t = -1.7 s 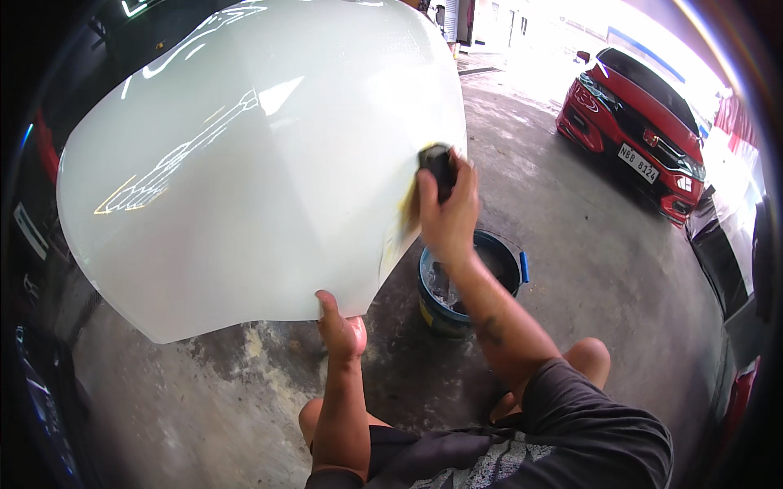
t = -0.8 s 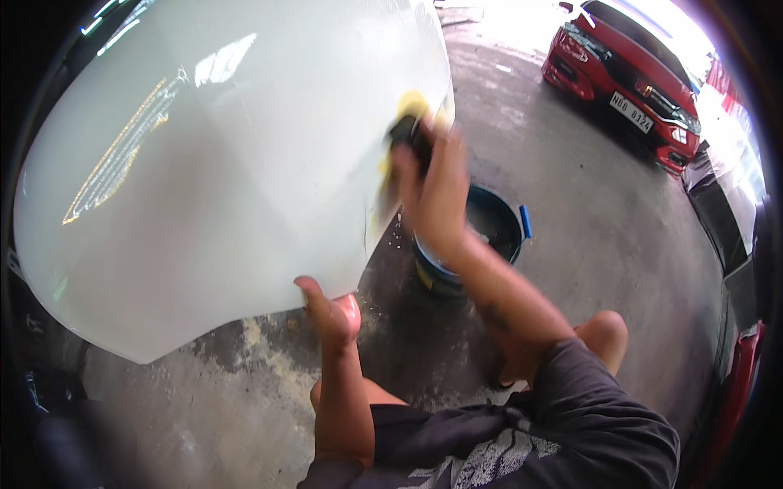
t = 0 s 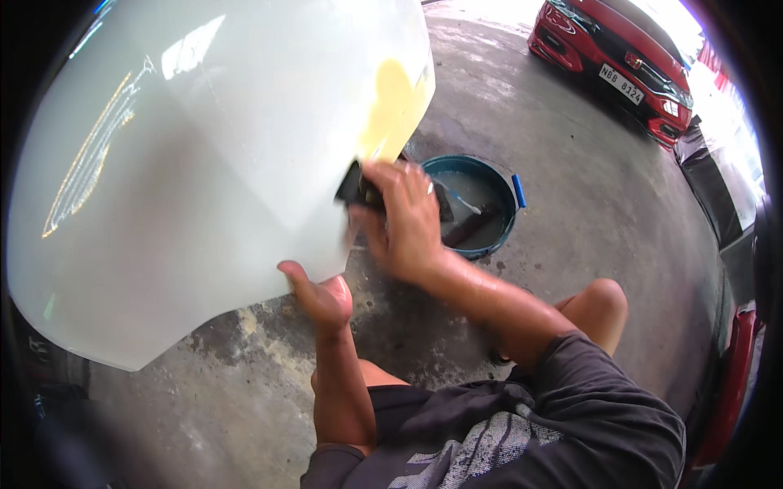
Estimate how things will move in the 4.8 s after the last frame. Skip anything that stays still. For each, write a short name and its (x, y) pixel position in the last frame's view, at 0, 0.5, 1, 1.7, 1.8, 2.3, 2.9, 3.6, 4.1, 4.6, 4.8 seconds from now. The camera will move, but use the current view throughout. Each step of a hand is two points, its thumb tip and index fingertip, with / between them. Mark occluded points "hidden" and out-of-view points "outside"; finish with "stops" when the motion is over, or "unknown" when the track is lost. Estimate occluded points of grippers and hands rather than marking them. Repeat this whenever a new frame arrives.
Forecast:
black sanding block: (365, 192) (384, 186) (432, 94) (377, 168) (417, 87) (363, 158) (399, 117) (467, 204) (480, 199) hidden hidden
left hand: (276, 266)/(288, 219) (279, 268)/(292, 223) (278, 270)/(289, 228) (276, 269)/(287, 223) (281, 272)/(290, 227) (285, 271)/(294, 225) (287, 282)/(295, 232) (283, 271)/(285, 229) (485, 239)/(476, 234) (481, 223)/(477, 222) (457, 107)/(463, 96)
right hand: (368, 186)/(382, 144) (367, 202)/(390, 162) (407, 113)/(431, 87) (375, 157)/(401, 118) (396, 98)/(424, 68) (381, 115)/(403, 87) (392, 121)/(417, 96) (466, 202)/(476, 195) (483, 212)/(473, 194) (480, 215)/(474, 209) (475, 210)/(468, 200)

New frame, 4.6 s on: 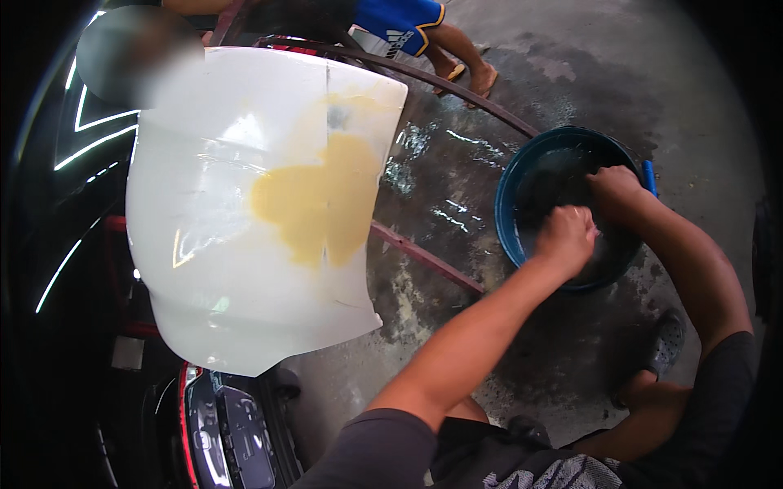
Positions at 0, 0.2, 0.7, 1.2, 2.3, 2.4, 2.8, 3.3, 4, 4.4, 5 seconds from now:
left hand: (583, 229)/(579, 226) (355, 156)/(344, 140) (320, 215)/(222, 183) (361, 266)/(285, 226) (350, 223)/(268, 169) (361, 241)/(283, 188) (418, 315)/(361, 289) (327, 268)/(354, 237) (292, 290)/(316, 245) (316, 264)/(322, 202) (579, 219)/(575, 215)
right hand: (598, 201)/(592, 191) (588, 197)/(577, 181) (585, 202)/(580, 189) (585, 203)/(579, 189) (580, 185)/(575, 169) (581, 185)/(578, 169) (569, 199)/(551, 181) (574, 203)/(564, 190) (575, 210)/(565, 196) (573, 200)/(567, 184) (573, 198)/(563, 172)

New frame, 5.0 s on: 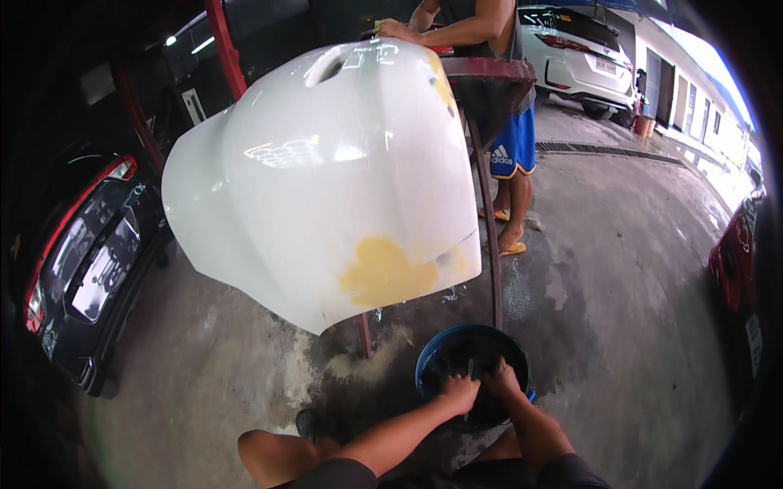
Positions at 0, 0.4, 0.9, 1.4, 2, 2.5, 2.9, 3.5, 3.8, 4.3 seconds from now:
black sanding block: hidden hidden hidden hidden hidden hidden (474, 370) (490, 379) stops
left hand: (470, 392)/(470, 387) (458, 386)/(457, 384) (443, 360)/(444, 356) (450, 388)/(454, 374) (440, 388)/(452, 375) (442, 388)/(440, 375) (446, 386)/(442, 376) (443, 399)/(439, 394) (460, 404)/(456, 399) (460, 409)/(458, 404)
right hand: (479, 377)/(489, 360) (475, 371)/(479, 356) (462, 379)/(463, 357) (460, 393)/(459, 372) (460, 391)/(447, 372) (463, 383)/(458, 366) (471, 371)/(476, 354) (488, 393)/(493, 367) stops

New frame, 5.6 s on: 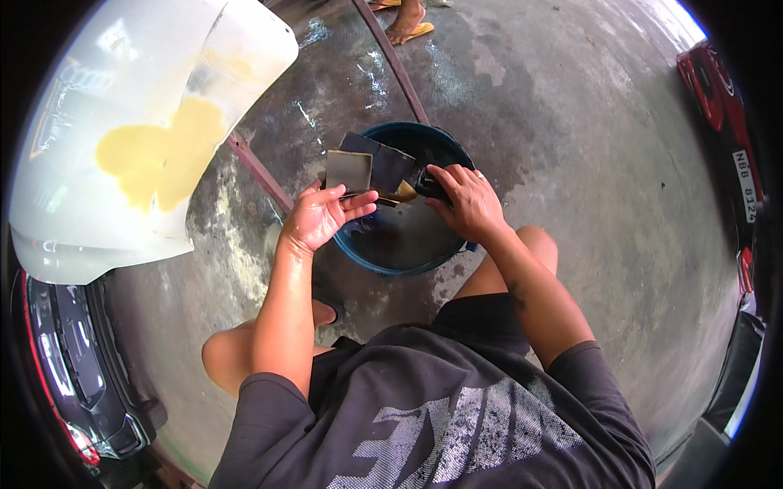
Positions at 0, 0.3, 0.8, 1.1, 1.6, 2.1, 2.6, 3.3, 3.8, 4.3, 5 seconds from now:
bunch of grey, black and tan sandpaper pieces: (371, 171) (370, 180) (375, 196) (375, 196) (375, 196) hidden hidden hidden hidden hidden hidden
black sandpaper piece with tan backing: hidden hidden hidden hidden hidden hidden hidden hidden (349, 181) (355, 171) (368, 178)
left hand: (340, 188)/(355, 171) (335, 187)/(351, 172) (410, 232)/(419, 224) (434, 230)/(441, 221) (416, 242)/(416, 236) (389, 208)/(394, 203) (384, 181)/(371, 180) (383, 196)/(368, 173) (341, 191)/(339, 172) (356, 187)/(348, 160) (392, 233)/(390, 227)

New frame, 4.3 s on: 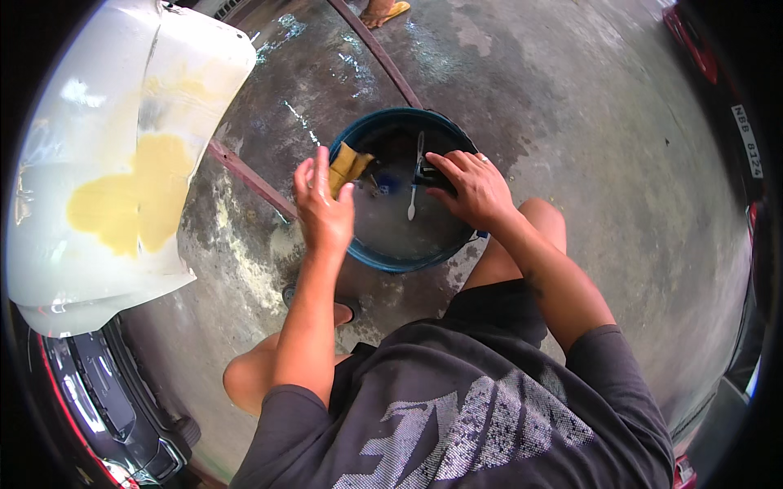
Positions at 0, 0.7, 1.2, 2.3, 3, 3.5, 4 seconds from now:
blue rag with sandpaper scraps: hidden hidden hidden (356, 177) (383, 179) hidden hidden
left hand: (351, 185)/(338, 159) (397, 222)/(394, 215) (391, 231)/(385, 221) (330, 163)/(335, 160) (411, 245)/(415, 244) (417, 218)/(417, 214) (408, 209)/(406, 207)

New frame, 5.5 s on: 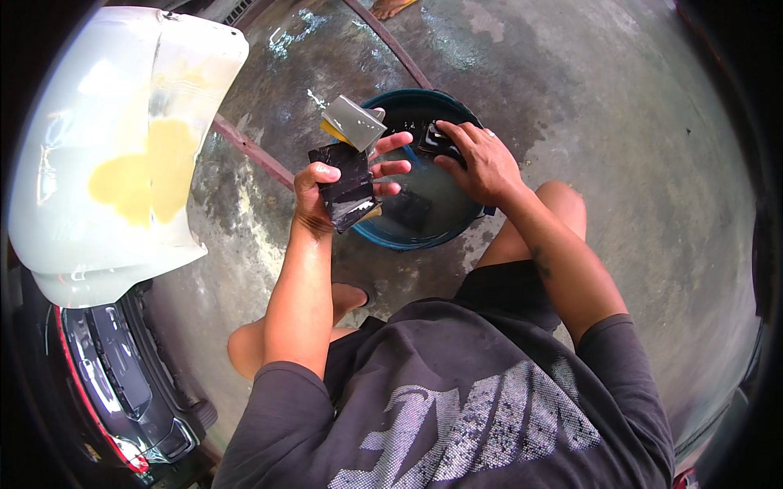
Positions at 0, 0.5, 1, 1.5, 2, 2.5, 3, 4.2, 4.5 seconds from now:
black sanding block: (440, 142) (445, 144) (430, 142) (417, 141) (431, 131) (431, 138) (429, 128) hidden hidden
folded black and grey sandpaper sheets: (346, 175) (364, 171) (366, 174) (372, 172) (403, 143) (404, 154) (404, 155) (403, 171) hidden
left hand: (330, 173)/(383, 118) (317, 124)/(382, 120) (371, 183)/(360, 161) (354, 147)/(355, 153) (384, 113)/(380, 130) (389, 131)/(375, 140) (392, 161)/(395, 152) (414, 170)/(399, 169) (405, 159)/(399, 160)
right hand: (440, 159)/(442, 124) (441, 159)/(442, 123) (427, 174)/(435, 149) (404, 163)/(426, 128) (415, 158)/(415, 132) (420, 162)/(420, 130) (413, 151)/(421, 117) (427, 174)/(415, 160) (438, 173)/(431, 166)

